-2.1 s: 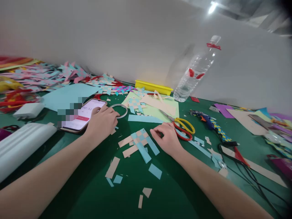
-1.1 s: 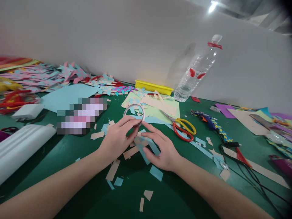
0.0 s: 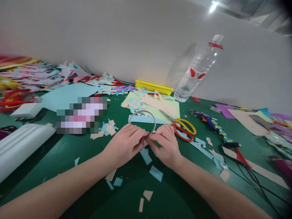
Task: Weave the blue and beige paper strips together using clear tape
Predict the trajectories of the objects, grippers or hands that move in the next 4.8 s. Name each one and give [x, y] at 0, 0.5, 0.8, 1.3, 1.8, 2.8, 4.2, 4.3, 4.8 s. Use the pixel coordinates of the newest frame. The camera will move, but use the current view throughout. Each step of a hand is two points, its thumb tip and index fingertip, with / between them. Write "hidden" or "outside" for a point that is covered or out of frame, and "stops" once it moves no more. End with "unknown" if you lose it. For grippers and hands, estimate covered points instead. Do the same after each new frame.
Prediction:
thin roll of tape: [142, 122] [143, 126] [146, 131] [135, 120] [130, 114] stops
left hand: [143, 138]/[147, 138] [143, 138]/[146, 141] [143, 138]/[147, 142] [135, 125]/[137, 126] [133, 126]/[139, 122] [141, 145]/[149, 148] [142, 142]/[150, 139] stops
right hand: [149, 138]/[149, 141] [150, 138]/[149, 141] [152, 139]/[148, 142] [153, 139]/[149, 144] [152, 139]/[155, 118] [155, 153]/[148, 125] [156, 133]/[155, 129] [158, 131]/[157, 127] [160, 130]/[161, 129]

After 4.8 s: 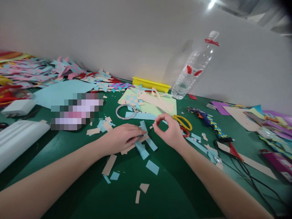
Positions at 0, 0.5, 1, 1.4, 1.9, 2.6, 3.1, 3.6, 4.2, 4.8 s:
left hand: [138, 137]/[148, 134] [137, 138]/[147, 134] [137, 140]/[147, 135] [137, 139]/[146, 135] [138, 140]/[148, 135] [137, 140]/[148, 128] [138, 140]/[149, 126] [138, 141]/[148, 128] stops
right hand: [156, 125]/[157, 124] [153, 129]/[149, 130] [150, 137]/[148, 138] [150, 139]/[149, 140] [152, 139]/[150, 143] [148, 138]/[151, 140] [149, 136]/[148, 139] [148, 139]/[148, 142] [148, 137]/[147, 140] [150, 137]/[147, 140]

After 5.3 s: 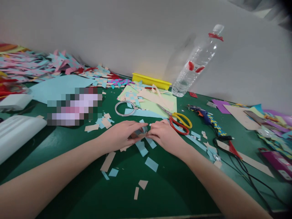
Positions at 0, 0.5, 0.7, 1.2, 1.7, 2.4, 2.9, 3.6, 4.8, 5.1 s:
left hand: [140, 139]/[148, 127] [141, 138]/[148, 125] [140, 138]/[148, 125] [138, 141]/[145, 135] [140, 141]/[147, 141] [140, 146]/[148, 142] stops

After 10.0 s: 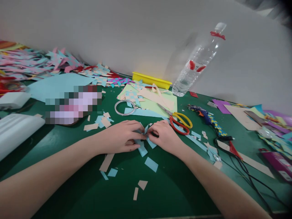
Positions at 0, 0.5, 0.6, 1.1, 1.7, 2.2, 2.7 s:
left hand: [139, 144]/[148, 141] [138, 145]/[147, 142] [139, 146]/[147, 142] [138, 140]/[143, 136] [137, 137]/[148, 133] [139, 135]/[147, 127] [139, 135]/[148, 130]
right hand: [150, 135]/[149, 137] [156, 126]/[157, 130] [158, 122]/[160, 126] [158, 127]/[152, 127] [155, 134]/[147, 135] [153, 136]/[147, 136] [153, 140]/[150, 144]

